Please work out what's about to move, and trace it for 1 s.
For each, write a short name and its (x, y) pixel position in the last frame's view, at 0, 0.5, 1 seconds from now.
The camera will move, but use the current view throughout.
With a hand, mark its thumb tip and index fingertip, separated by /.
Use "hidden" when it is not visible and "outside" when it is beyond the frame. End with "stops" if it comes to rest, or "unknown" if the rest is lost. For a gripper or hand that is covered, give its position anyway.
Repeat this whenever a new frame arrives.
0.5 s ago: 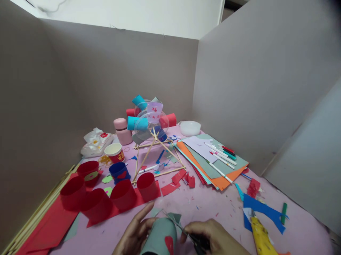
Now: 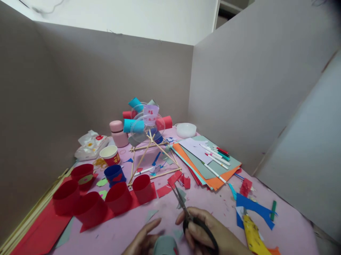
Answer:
gray-green paper cup with red heart: hidden (162, 254) outside
black-handled scissors: (189, 218) (187, 223) (184, 225)
right hand: (186, 226)/(177, 226) (188, 222)/(180, 204) (186, 224)/(176, 206)

